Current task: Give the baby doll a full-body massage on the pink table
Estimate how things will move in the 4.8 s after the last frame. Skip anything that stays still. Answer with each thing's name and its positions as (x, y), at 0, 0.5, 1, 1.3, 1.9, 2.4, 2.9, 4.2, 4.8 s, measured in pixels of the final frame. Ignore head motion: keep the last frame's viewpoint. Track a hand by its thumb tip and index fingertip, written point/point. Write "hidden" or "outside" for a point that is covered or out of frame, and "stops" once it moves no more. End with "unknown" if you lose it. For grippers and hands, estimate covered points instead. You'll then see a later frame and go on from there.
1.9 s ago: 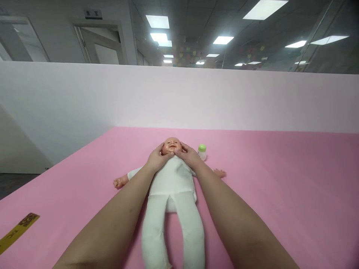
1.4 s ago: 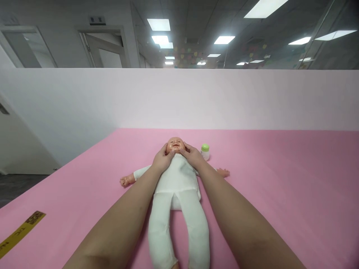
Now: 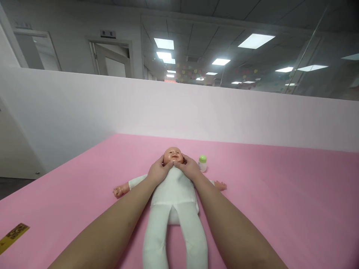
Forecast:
left hand: (173, 162)/(170, 157) (166, 158)/(167, 156) (173, 163)/(169, 160) (172, 161)/(170, 159) (169, 158)/(169, 158) (172, 162)/(170, 159) unknown
right hand: (175, 163)/(178, 155) (180, 158)/(178, 158) (174, 162)/(178, 158) (177, 162)/(178, 157) (178, 160)/(178, 158) (176, 162)/(179, 158) (181, 157)/(178, 159) (175, 162)/(178, 158) (179, 160)/(178, 156)

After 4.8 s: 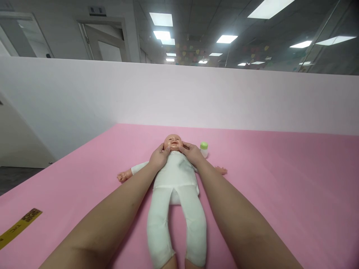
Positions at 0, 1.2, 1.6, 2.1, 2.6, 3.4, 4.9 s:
left hand: (170, 146)/(170, 144) (165, 146)/(166, 143) (167, 146)/(166, 142) (197, 137)/(193, 137) (197, 134)/(200, 142) (156, 145)/(174, 152) (149, 146)/(171, 147)
right hand: (180, 147)/(179, 143) (184, 143)/(181, 147) (189, 154)/(187, 150) (202, 152)/(205, 139) (201, 152)/(202, 140) (161, 175)/(156, 157) (149, 195)/(156, 160)

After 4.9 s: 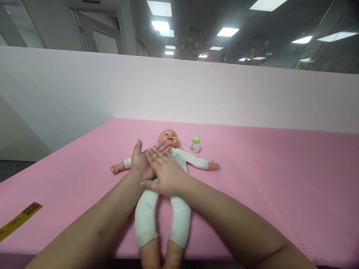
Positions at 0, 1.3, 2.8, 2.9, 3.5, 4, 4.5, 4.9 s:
left hand: (141, 139)/(164, 140) (130, 136)/(153, 137) (142, 138)/(158, 139) (137, 137)/(154, 137) (150, 137)/(166, 142) (169, 156)/(167, 148) (160, 156)/(161, 149) (165, 163)/(163, 151)
right hand: (140, 183)/(148, 152) (137, 194)/(142, 158) (143, 182)/(148, 155) (141, 188)/(145, 159) (150, 180)/(151, 149) (165, 179)/(159, 168) (165, 219)/(151, 192) (170, 186)/(164, 166)

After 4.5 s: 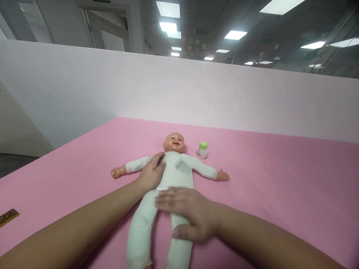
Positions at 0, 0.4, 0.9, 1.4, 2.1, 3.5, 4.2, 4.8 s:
left hand: (164, 161)/(165, 153) (169, 169)/(168, 155) (170, 173)/(174, 163) (183, 194)/(193, 180) (167, 160)/(169, 155) (180, 208)/(191, 209) (174, 169)/(178, 157) (167, 161)/(168, 156)
right hand: (171, 244)/(154, 207) (176, 199)/(169, 174) (187, 169)/(184, 156) (186, 173)/(185, 157) (185, 186)/(181, 165) (187, 172)/(185, 158) (186, 174)/(184, 159) outside/(150, 247)

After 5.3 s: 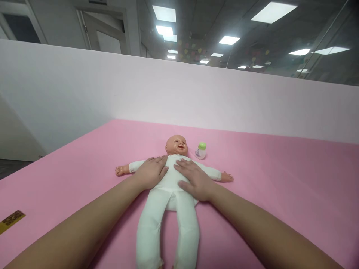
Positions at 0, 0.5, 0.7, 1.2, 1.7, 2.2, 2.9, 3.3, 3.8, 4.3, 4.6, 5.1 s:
left hand: (168, 167)/(169, 157) (168, 172)/(171, 161) (173, 189)/(183, 180) (186, 207)/(195, 183) (170, 167)/(167, 156) (167, 165)/(163, 156) (152, 162)/(150, 156) (142, 162)/(133, 162) (137, 153)/(133, 149) (131, 153)/(132, 149) (134, 153)/(133, 150) (135, 152)/(133, 151)
right hand: (178, 183)/(174, 167) (186, 168)/(184, 158) (186, 169)/(184, 158) (186, 169)/(184, 159) (186, 170)/(184, 159) (170, 224)/(159, 201) (198, 167)/(199, 165) (215, 176)/(215, 168) (217, 162)/(220, 162) (223, 150)/(221, 154) (217, 157)/(215, 156) (216, 158)/(220, 161)

